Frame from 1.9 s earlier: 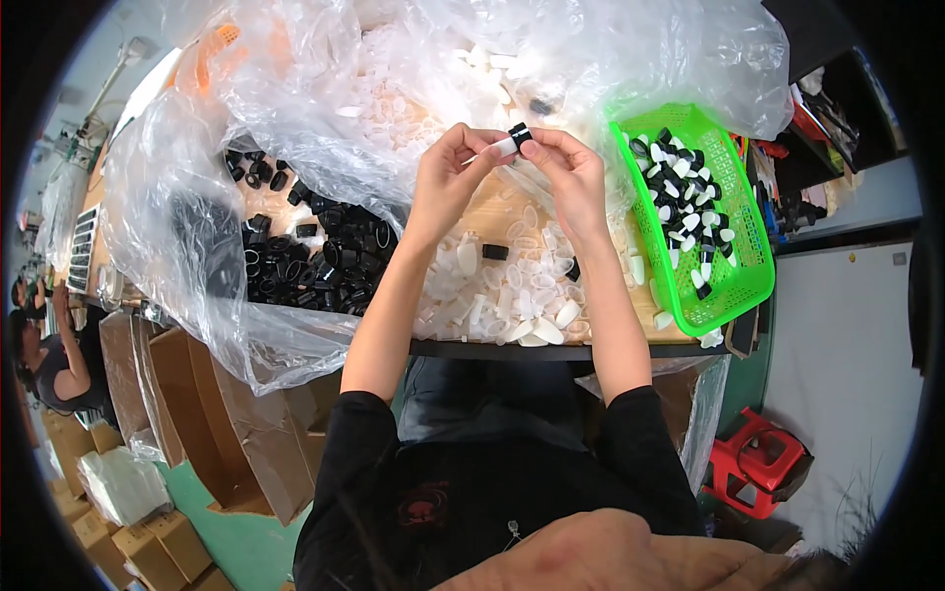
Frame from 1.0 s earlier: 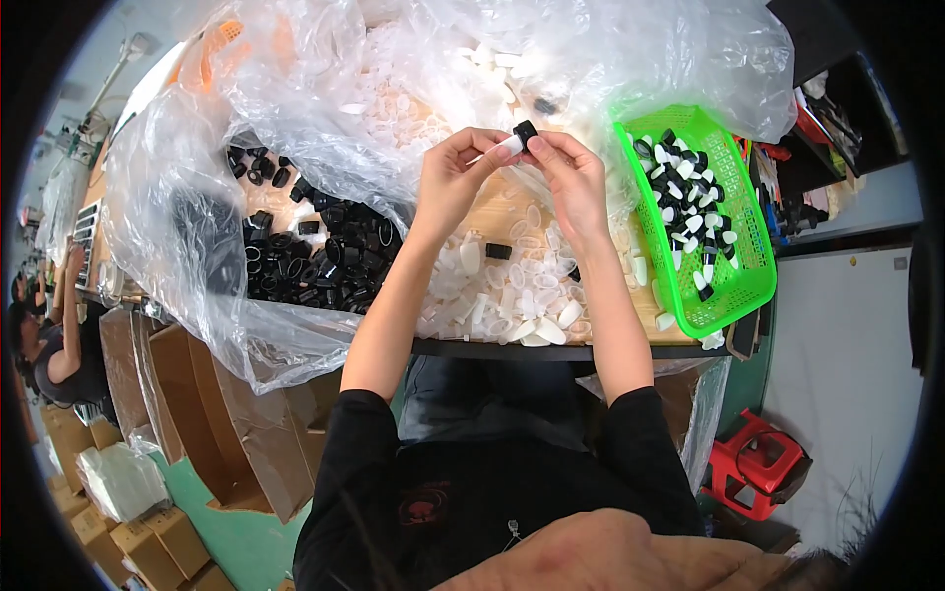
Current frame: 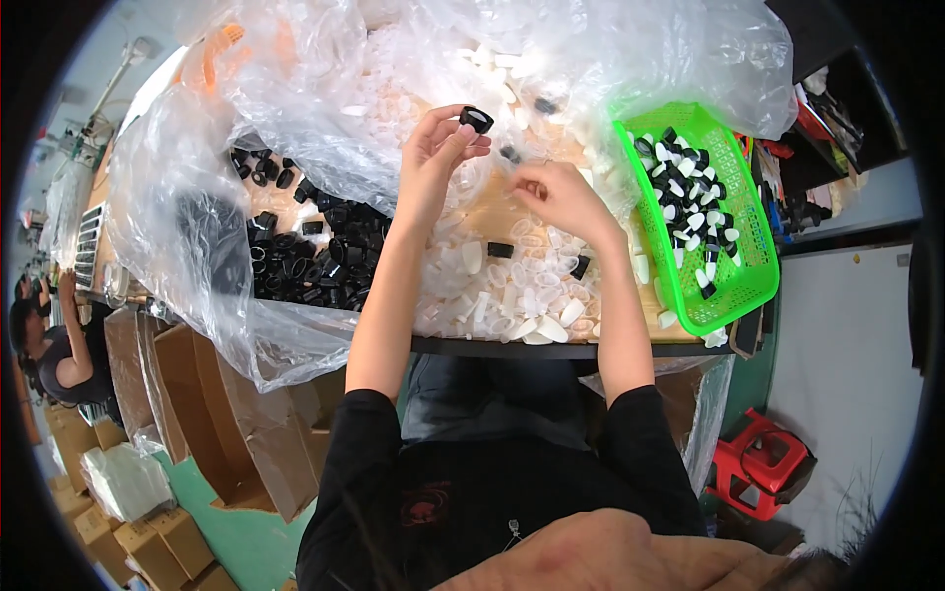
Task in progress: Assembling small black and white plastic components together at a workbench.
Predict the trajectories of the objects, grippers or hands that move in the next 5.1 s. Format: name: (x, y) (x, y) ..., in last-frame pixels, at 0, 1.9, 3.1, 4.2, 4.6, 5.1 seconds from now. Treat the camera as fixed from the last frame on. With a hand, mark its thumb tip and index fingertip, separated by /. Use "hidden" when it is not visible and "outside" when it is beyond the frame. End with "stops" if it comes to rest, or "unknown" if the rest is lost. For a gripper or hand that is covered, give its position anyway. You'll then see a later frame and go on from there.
black plastic collar: (475, 120) (485, 129) (510, 142) (496, 138) (507, 152) (510, 147)
white plastic tip: (467, 131) (485, 131) (510, 144) (496, 140) hidden hidden
left hand: (471, 130)/(473, 112) (485, 141)/(486, 118) (513, 160)/(511, 130) (494, 150)/(494, 126) (508, 164)/(509, 143) (506, 154)/(512, 140)
right hand: (518, 183)/(516, 182) (457, 246)/(439, 244) (528, 151)/(527, 143) (536, 206)/(537, 204) (529, 162)/(527, 155) (519, 151)/(517, 139)

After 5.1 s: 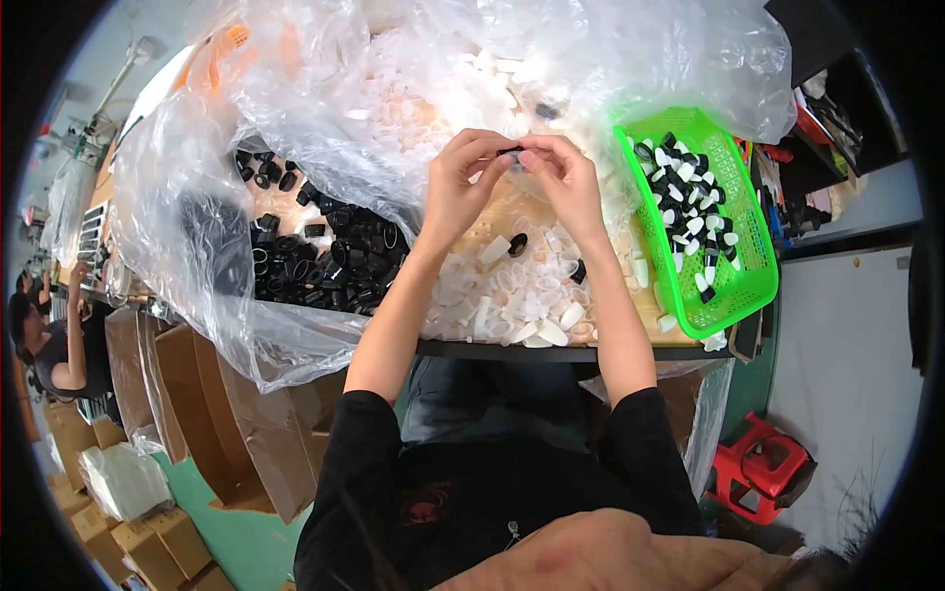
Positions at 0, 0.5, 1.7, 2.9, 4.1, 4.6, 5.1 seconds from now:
black plastic collar: hidden hidden (461, 127) (499, 134) (507, 145) (516, 137) (520, 139)
left hand: (506, 159)/(513, 145) (501, 159)/(507, 150) (468, 136)/(474, 110) (499, 149)/(505, 122) (485, 136)/(488, 137) (492, 140)/(495, 145) (477, 135)/(491, 142)
right hand: (520, 156)/(518, 144) (512, 159)/(512, 149) (564, 158)/(555, 152) (527, 144)/(540, 137) (505, 159)/(525, 141) (525, 144)/(519, 135) (529, 146)/(521, 141)

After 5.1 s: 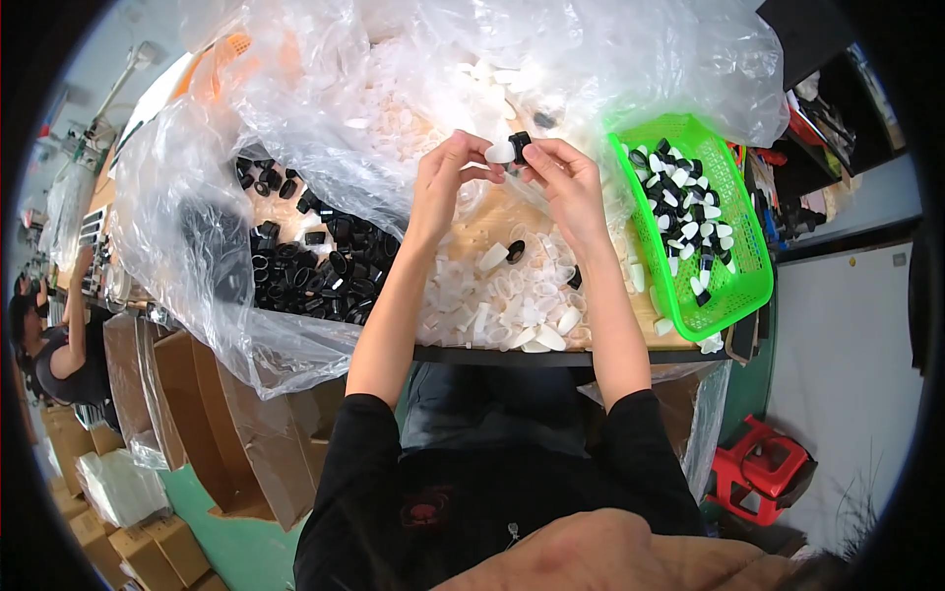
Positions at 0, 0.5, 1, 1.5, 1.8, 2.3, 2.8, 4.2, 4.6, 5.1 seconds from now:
black plastic collar: (520, 148) (510, 149) (503, 163) (472, 140) (498, 159) (498, 166) (467, 142) (508, 161) (516, 160) (643, 136)
white plastic tip: (499, 152) (494, 155) (483, 149) (472, 143) (498, 160) (482, 151) (467, 142) hidden hidden (621, 134)
left hand: (477, 144)/(491, 151) (496, 154)/(494, 160) (494, 154)/(497, 145) (474, 146)/(473, 124) (504, 176)/(500, 146) (510, 180)/(504, 152) (480, 155)/(465, 133) (501, 161)/(510, 150) (499, 169)/(503, 151) (337, 214)/(329, 220)
right hand: (528, 154)/(520, 150) (517, 156)/(512, 148) (517, 156)/(508, 157) (460, 265)/(453, 256) (529, 173)/(529, 161) (521, 173)/(513, 165) (533, 220)/(521, 214) (514, 168)/(512, 151) (535, 159)/(535, 150) (655, 145)/(643, 143)

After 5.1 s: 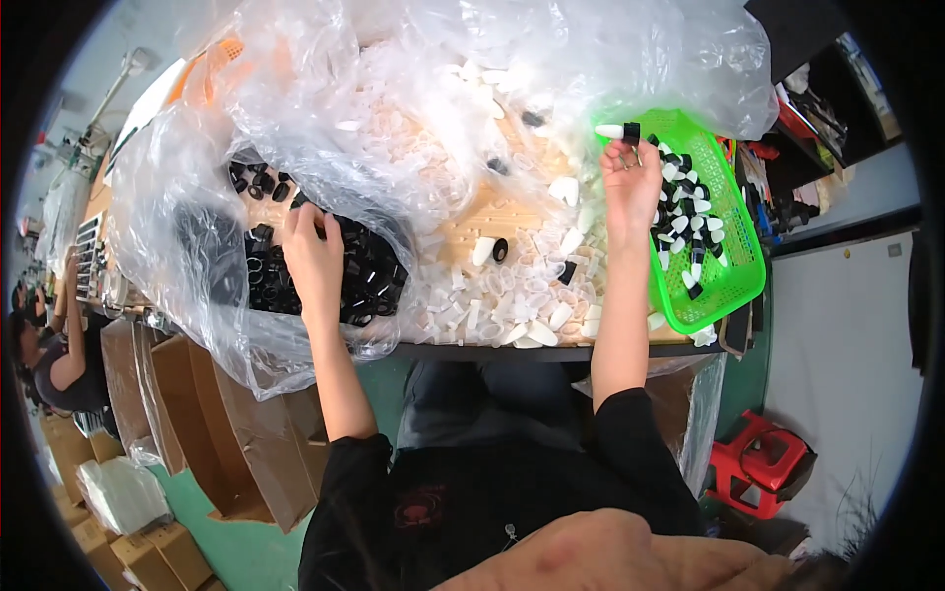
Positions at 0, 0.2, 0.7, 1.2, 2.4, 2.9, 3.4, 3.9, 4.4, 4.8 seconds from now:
black plastic collar: hidden (353, 178) (461, 141) (486, 172) (489, 175) (494, 178) (460, 165) (467, 173) (464, 168) (510, 177)
left hand: (330, 216)/(323, 222) (372, 170)/(367, 170) (477, 158)/(470, 128) (487, 184)/(477, 169) (494, 187)/(480, 170) (498, 190)/(485, 172) (468, 176)/(452, 158) (472, 184)/(455, 170) (471, 178)/(458, 163) (511, 185)/(501, 159)
right hand: (643, 141)/(631, 140) (648, 148)/(636, 140) (548, 109)/(531, 103) (479, 96)/(466, 78) (533, 99)/(525, 86) (506, 79)/(507, 70) (477, 78)/(478, 77) (483, 143)/(478, 130) (504, 119)/(490, 106) (489, 137)/(477, 139)

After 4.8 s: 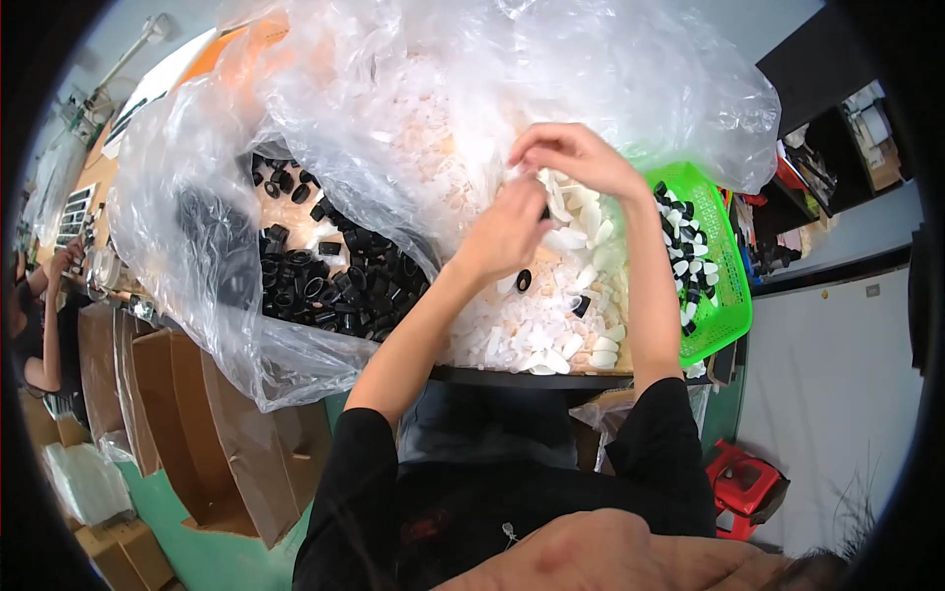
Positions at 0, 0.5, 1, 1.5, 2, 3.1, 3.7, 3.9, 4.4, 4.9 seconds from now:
black plastic collar: (543, 211) (554, 229) (546, 228) (511, 201) (531, 199) (541, 205) (545, 203) (550, 202) (547, 201) (555, 199)
white plastic tip: hidden hidden hidden hidden (560, 206) (548, 209) (532, 205) (534, 207) (528, 205) (537, 203)
left hand: (542, 219)/(537, 193) (554, 244)/(561, 212) (546, 244)/(545, 221) (517, 214)/(513, 190) (526, 207)/(529, 188) (522, 203)/(524, 185) (526, 205)/(525, 207) (523, 203)/(519, 208) (532, 212)/(533, 204) (527, 205)/(529, 206)
right hand: (529, 170)/(516, 170) (501, 154)/(493, 136) (494, 134)/(496, 135) (560, 146)/(564, 130) (567, 207)/(571, 189) (534, 219)/(560, 197) (548, 215)/(565, 202) (554, 215)/(569, 199) (549, 218)/(553, 202) (562, 204)/(553, 199)

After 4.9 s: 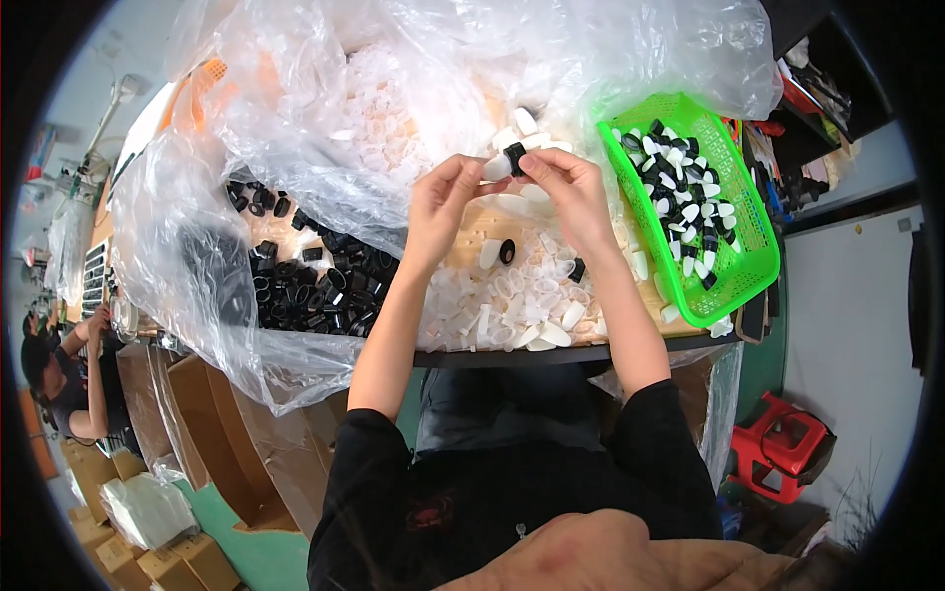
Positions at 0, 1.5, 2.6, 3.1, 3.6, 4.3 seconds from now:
black plastic collar: (515, 160) (496, 165) (460, 144) (465, 146) (486, 159) (478, 155)
white plastic tip: (496, 168) (496, 165) (460, 145) (465, 148) (486, 159) (478, 155)
black plastic collar: (506, 251) (506, 251) (506, 251) (515, 232) (489, 241) (489, 241)
left hand: (484, 173)/(489, 173) (492, 181)/(494, 153) (464, 161)/(456, 136) (469, 161)/(463, 138) (483, 173)/(481, 147) (479, 170)/(476, 147)
right hand: (523, 163)/(516, 161) (536, 171)/(534, 165) (542, 198)/(538, 193) (538, 225)/(538, 220) (523, 223)/(518, 209) (534, 190)/(527, 180)

